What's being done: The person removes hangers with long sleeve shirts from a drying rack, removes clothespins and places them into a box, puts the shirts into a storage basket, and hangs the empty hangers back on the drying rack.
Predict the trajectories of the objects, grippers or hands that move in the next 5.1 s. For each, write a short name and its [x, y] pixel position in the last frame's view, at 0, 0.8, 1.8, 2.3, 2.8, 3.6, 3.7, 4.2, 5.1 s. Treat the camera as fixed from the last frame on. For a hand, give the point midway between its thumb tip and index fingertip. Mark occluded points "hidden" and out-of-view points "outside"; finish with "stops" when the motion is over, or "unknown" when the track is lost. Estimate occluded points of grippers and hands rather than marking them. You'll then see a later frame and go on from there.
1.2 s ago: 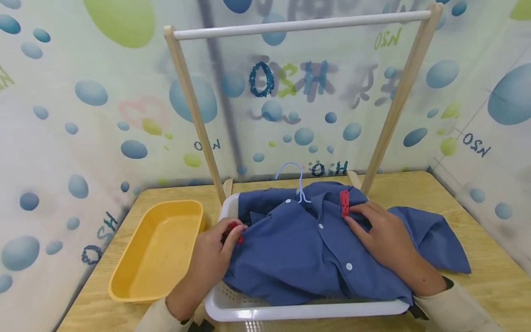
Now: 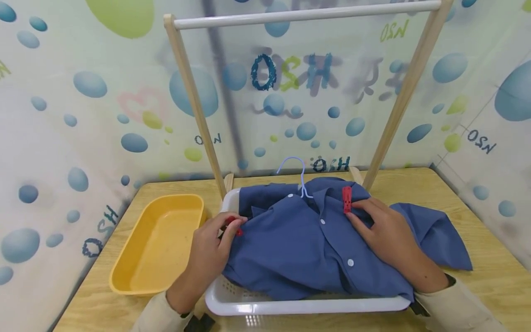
red clothespin: [233, 224] [233, 223] [234, 223] [232, 223] [225, 220] [229, 220] [226, 220] [193, 215] [174, 245]
left hand: [237, 221] [235, 220] [233, 219] [231, 216] [228, 215] [231, 218] [228, 218] [193, 213] [174, 250]

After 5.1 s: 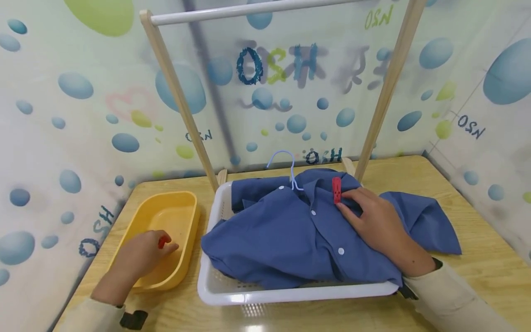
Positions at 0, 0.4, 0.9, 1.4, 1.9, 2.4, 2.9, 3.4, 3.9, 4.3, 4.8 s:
light blue hanger: [293, 181] [295, 181] [295, 182] [296, 184] [301, 187] [278, 164] stops
red clothespin: [163, 242] [168, 243] [171, 243] [170, 243] [169, 246] [168, 253] stops
left hand: [168, 247] [173, 251] [172, 251] [172, 253] [171, 252] [169, 238] [207, 205] [268, 188] [304, 188] [315, 183] [323, 184]
right hand: [335, 203] [335, 203] [336, 202] [338, 202] [343, 200] [347, 200] [349, 203] [348, 206] [346, 206] [344, 207] [341, 207]

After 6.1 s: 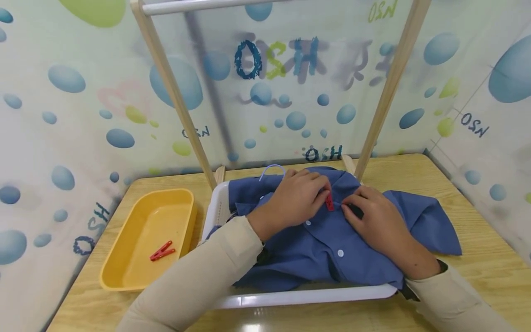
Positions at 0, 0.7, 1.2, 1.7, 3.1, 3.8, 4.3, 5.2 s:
blue long sleeve shirt: [311, 240] [311, 239] [311, 239] [311, 239] [310, 238] [301, 236] [304, 234] [305, 235]
red clothespin: [329, 201] [331, 201] [331, 201] [331, 202] [332, 191] [228, 183] [162, 226] [163, 245]
left hand: [324, 194] [331, 197] [330, 198] [329, 198] [328, 188] [225, 178] [162, 216] [163, 235]

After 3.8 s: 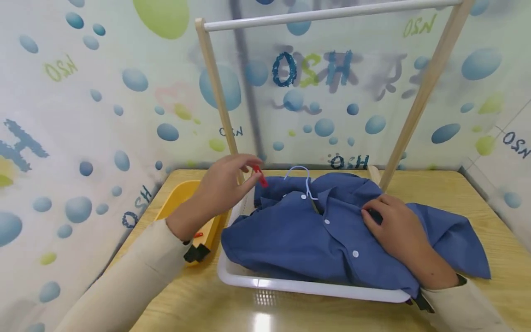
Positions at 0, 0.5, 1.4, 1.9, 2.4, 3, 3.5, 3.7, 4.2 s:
red clothespin: [261, 176] [198, 211] [197, 228] stops
left hand: [257, 172] [197, 203] [196, 221] [227, 202] [262, 210] [266, 216] [265, 219] stops

